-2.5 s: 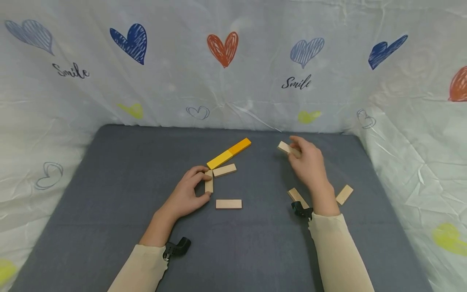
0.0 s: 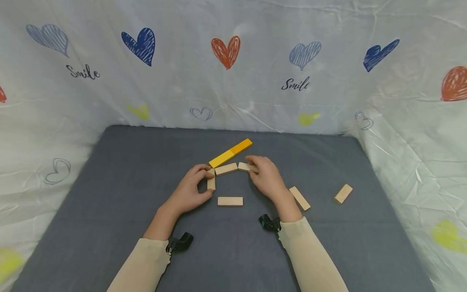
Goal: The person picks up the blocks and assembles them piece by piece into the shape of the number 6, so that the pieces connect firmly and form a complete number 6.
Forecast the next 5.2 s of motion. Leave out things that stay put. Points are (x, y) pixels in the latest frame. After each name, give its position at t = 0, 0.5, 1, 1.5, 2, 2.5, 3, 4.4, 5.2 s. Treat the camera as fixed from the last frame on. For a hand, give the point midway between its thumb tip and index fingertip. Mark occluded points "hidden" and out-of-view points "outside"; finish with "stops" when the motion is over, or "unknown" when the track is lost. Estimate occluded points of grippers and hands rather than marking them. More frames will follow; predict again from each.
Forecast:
right hand: (246, 165) (245, 165) (247, 161) (258, 161) (268, 165) (288, 169) (305, 175) (334, 186) (340, 189)

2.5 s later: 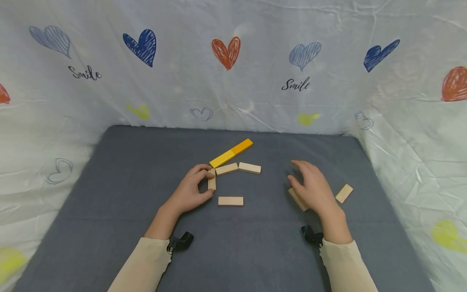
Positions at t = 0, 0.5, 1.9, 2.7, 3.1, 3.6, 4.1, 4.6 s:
right hand: (288, 169) (305, 175) (334, 186) (340, 188) (340, 189) (339, 190) (338, 189) (336, 189)

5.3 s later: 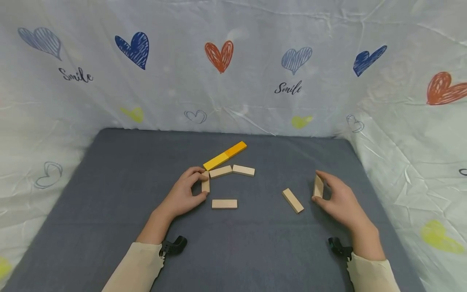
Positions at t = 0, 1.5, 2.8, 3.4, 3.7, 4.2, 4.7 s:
plain wooden block: (318, 187) (290, 182) (265, 184) (262, 186) stops
right hand: (313, 185) (286, 180) (258, 183) (255, 184) stops

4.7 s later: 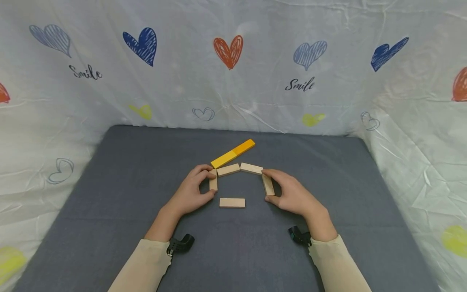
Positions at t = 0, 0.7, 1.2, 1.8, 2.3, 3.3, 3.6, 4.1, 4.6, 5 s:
plain wooden block: (301, 200) (301, 200) (301, 200) (301, 200) (305, 201) (304, 208) (299, 207) (288, 204) (275, 206) (264, 207)
right hand: (263, 185) (273, 184) (284, 189) (292, 195) (298, 200) (301, 207) (295, 206) (284, 204) (270, 205) (259, 207)

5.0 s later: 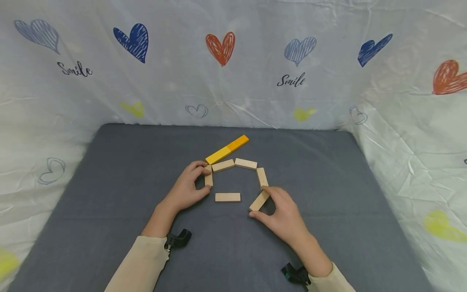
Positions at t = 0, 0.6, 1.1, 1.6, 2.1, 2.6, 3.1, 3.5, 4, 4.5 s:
plain wooden block: (259, 201) (254, 199) (252, 199) stops
right hand: (254, 201) (250, 199) (248, 197) (246, 197) (246, 196) (247, 195) (232, 192) (224, 194) stops

